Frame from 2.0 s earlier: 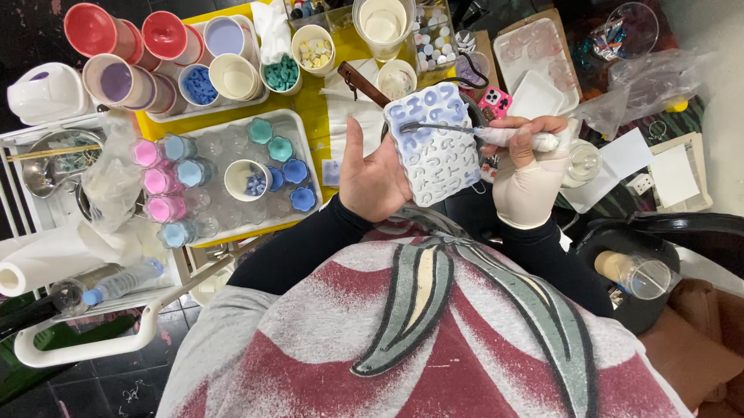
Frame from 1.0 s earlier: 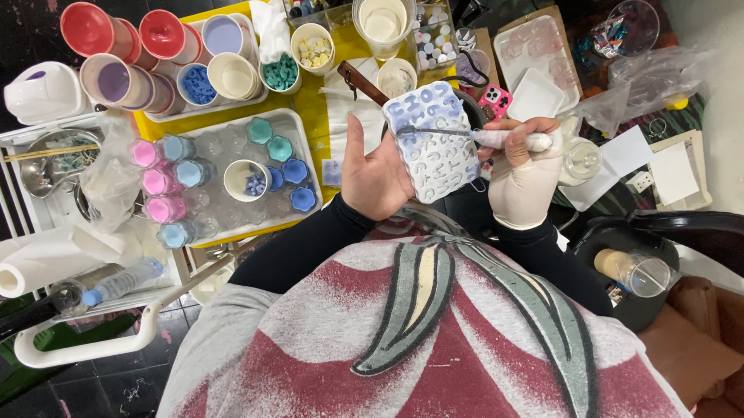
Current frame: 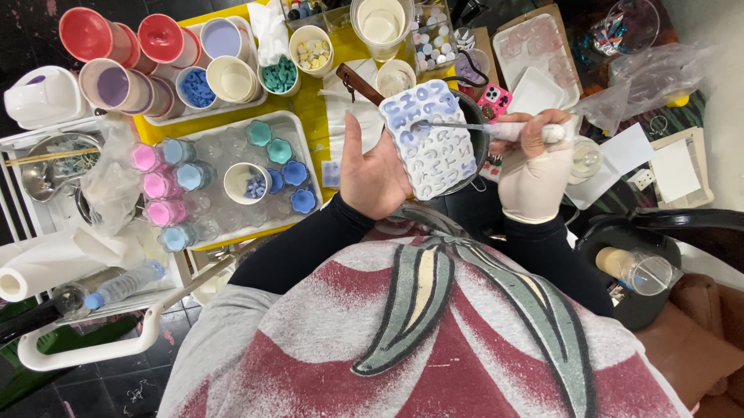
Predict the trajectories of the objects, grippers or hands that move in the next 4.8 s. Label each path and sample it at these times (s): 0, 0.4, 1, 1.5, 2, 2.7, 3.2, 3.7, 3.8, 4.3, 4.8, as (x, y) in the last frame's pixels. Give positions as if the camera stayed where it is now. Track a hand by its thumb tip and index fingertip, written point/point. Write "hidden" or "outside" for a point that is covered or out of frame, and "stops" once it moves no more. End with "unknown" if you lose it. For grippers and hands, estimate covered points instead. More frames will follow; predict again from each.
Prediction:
white silicone alphabet mold: (428, 139) (428, 139) (429, 141) (423, 136) (418, 127) (411, 118) (405, 116) (401, 115) (398, 112) (391, 108) (386, 107)
palette knife with white wrapped handle: (492, 130) (479, 137) (476, 137) (481, 135) (474, 147) (481, 143) (477, 151) (494, 146) (487, 152) (482, 159) (493, 150)
left hand: (343, 115)/(423, 102) (341, 117)/(421, 103) (345, 116)/(423, 104) (337, 115)/(417, 98) (340, 122)/(415, 97) (339, 123)/(410, 94) (333, 122)/(402, 89) (334, 123)/(399, 89) (333, 122)/(396, 85) (342, 136)/(392, 95) (332, 140)/(380, 90)
right hand: (537, 123)/(539, 120) (521, 130)/(525, 126) (515, 131)/(518, 128) (528, 128)/(528, 125) (508, 149)/(519, 145) (527, 138)/(525, 138) (522, 144)/(527, 139) (545, 141)/(549, 136) (540, 152)/(548, 143) (523, 152)/(533, 151) (540, 137)/(550, 135)

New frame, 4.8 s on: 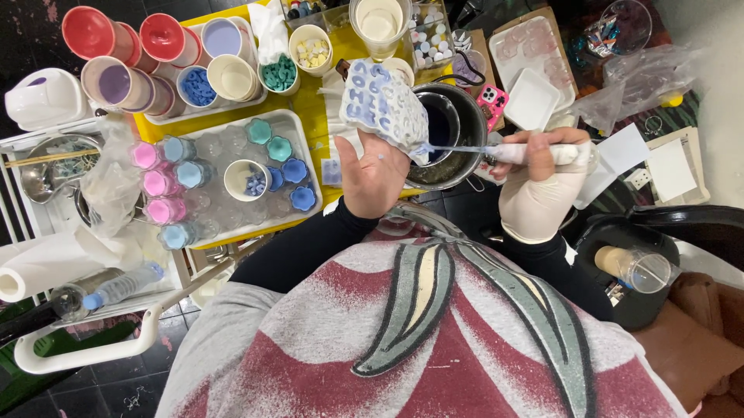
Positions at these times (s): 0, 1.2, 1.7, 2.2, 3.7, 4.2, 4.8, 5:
white silicone alphabet mold: (386, 108) (344, 111) (351, 119) (372, 135) (403, 156) (380, 148) (387, 154) (389, 158)
palette knife with white wrapped handle: (493, 151) (479, 143) (467, 143) (456, 136) hidden (443, 140) stops
left hand: (332, 141)/(380, 91) (272, 150)/(320, 88) (280, 149)/(326, 98) (301, 136)/(356, 103) (364, 150)/(385, 124) (341, 144)/(357, 116) (346, 152)/(368, 123) (348, 154)/(374, 122)
right hand: (540, 138)/(550, 135) (485, 148)/(497, 144) (479, 158)/(485, 152) (482, 141)/(498, 124) (423, 157)/(432, 136) (437, 148)/(441, 135) (417, 162)/(430, 137) (420, 161)/(433, 142)

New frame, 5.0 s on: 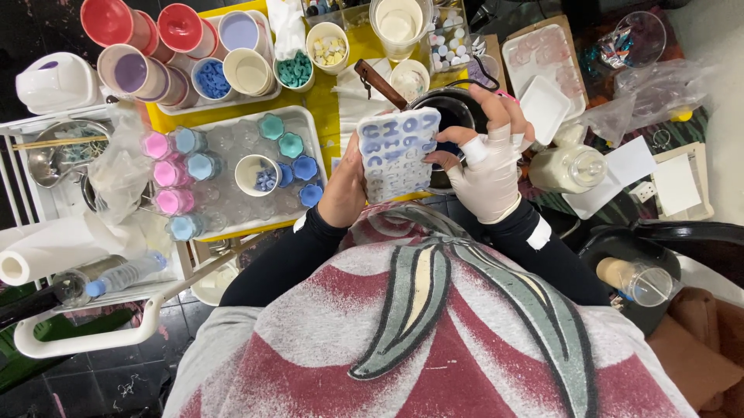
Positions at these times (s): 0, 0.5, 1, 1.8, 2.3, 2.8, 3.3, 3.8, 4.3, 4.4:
white silicone alphabet mold: (398, 154) (398, 154) (399, 154) (385, 152) (391, 156) (381, 150) (383, 151) (388, 152) stops
left hand: (356, 148)/(384, 117) (355, 142)/(380, 119) (355, 133)/(394, 120) (338, 133)/(378, 120) (351, 138)/(382, 120) (326, 131)/(366, 113) (332, 132)/(368, 116) (337, 128)/(378, 113) (340, 127)/(381, 113) (342, 126)/(385, 115)
right hand: (428, 159)/(442, 140) (425, 155)/(438, 133) (432, 157)/(447, 138) (442, 146)/(444, 135) (442, 137)/(451, 134) (435, 148)/(448, 143) (442, 148)/(448, 144) (467, 147)/(469, 143) (473, 148)/(468, 135) (466, 153)/(468, 139)

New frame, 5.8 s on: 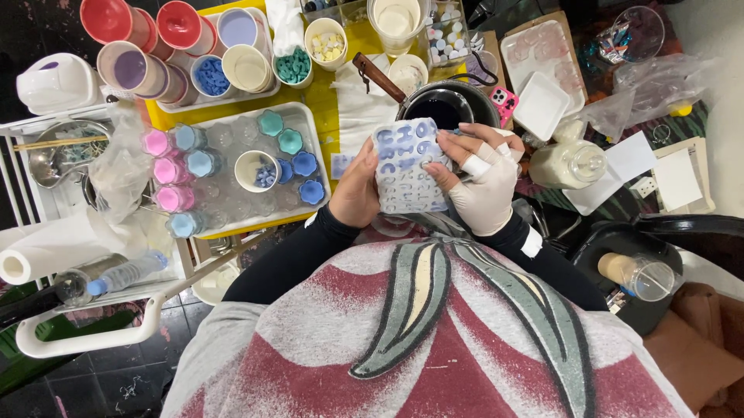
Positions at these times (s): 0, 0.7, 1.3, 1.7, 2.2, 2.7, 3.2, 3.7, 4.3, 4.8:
white silicone alphabet mold: (412, 165) (416, 165) (414, 162) (407, 162) (407, 162) (417, 157) (420, 156) (420, 160) (426, 157) (408, 148)
small blue wax piece: hidden hidden hidden hidden hidden hidden hidden hidden (452, 137) (469, 129)
left hand: (374, 151)/(396, 129) (366, 141)/(404, 118) (359, 134)/(401, 119) (362, 134)/(401, 127) (361, 139)/(390, 113) (400, 168)/(412, 140) (419, 192)/(425, 156) (417, 189)/(425, 168) (418, 190)/(422, 152) (400, 180)/(399, 138)
right hand: (424, 168)/(440, 141) (427, 170)/(439, 143) (449, 145)/(444, 138) (431, 167)/(441, 134) (427, 171)/(438, 140) (418, 166)/(427, 134) (422, 167)/(435, 140) (425, 171)/(434, 149) (457, 138)/(458, 136) (473, 128)/(473, 132)

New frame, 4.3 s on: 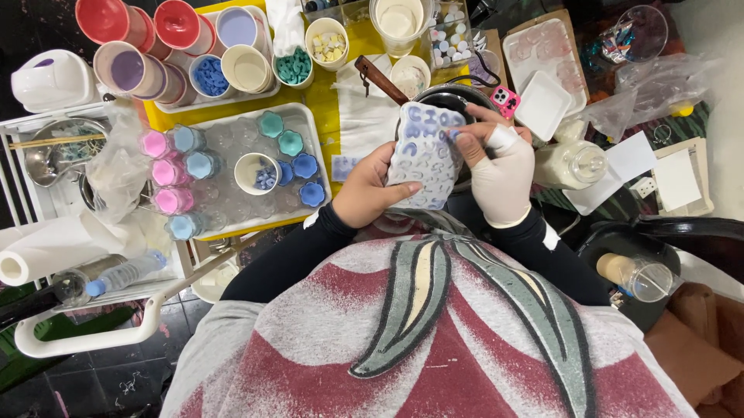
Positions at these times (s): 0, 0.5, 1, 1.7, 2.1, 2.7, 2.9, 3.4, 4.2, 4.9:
white silicone alphabet mold: (425, 156) (408, 146) (401, 143) (386, 134) (384, 135) (384, 137) (395, 139) (413, 140) stops
small blue wax piece: (452, 135) (469, 128) (473, 130) hidden hidden hidden hidden hidden hidden hidden
left hand: (417, 189)/(422, 150) (399, 178)/(399, 136) (394, 175)/(393, 133) (383, 169)/(376, 123) (380, 170)/(376, 127) (382, 171)/(375, 124) (389, 174)/(386, 131) (406, 170)/(394, 153) (407, 175)/(399, 163) (397, 169)/(396, 150)
right hand: (457, 136)/(457, 134) (473, 126)/(473, 130) (478, 129)/(472, 131) (434, 156)/(437, 146) (438, 140)/(447, 124) (436, 134)/(449, 104) (443, 126)/(449, 108) (404, 162)/(414, 127) (402, 168)/(408, 143) (411, 161)/(418, 159)

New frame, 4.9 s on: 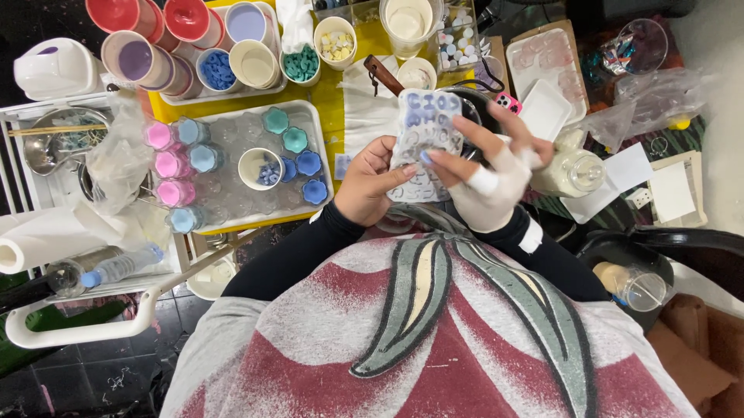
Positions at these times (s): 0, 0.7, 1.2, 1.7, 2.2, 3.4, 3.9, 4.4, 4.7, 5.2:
white silicone alphabet mold: (425, 145) (226, 135) (208, 155) (297, 154) (371, 157) (387, 163) (389, 171) (379, 170) (316, 158) (320, 159)
small blue wax letter: hidden hidden hidden hidden hidden hidden hidden (417, 128) (412, 129) (384, 156)
left hand: (409, 170)/(408, 151) (224, 164)/(198, 128) (206, 184)/(180, 147) (280, 171)/(272, 154) (367, 174)/(365, 149) (389, 180)/(388, 159) (390, 184)/(390, 157) (368, 180)/(367, 153) (311, 170)/(303, 145) (315, 175)/(276, 124)
right hand: (426, 162)/(433, 160) (330, 183)/(332, 174) (282, 157)/(278, 149) (325, 149)/(328, 136) (369, 169)/(375, 135) (385, 174)/(393, 147) (397, 162)/(400, 148) (428, 126)/(416, 128) (419, 125)/(406, 133) (387, 150)/(382, 158)

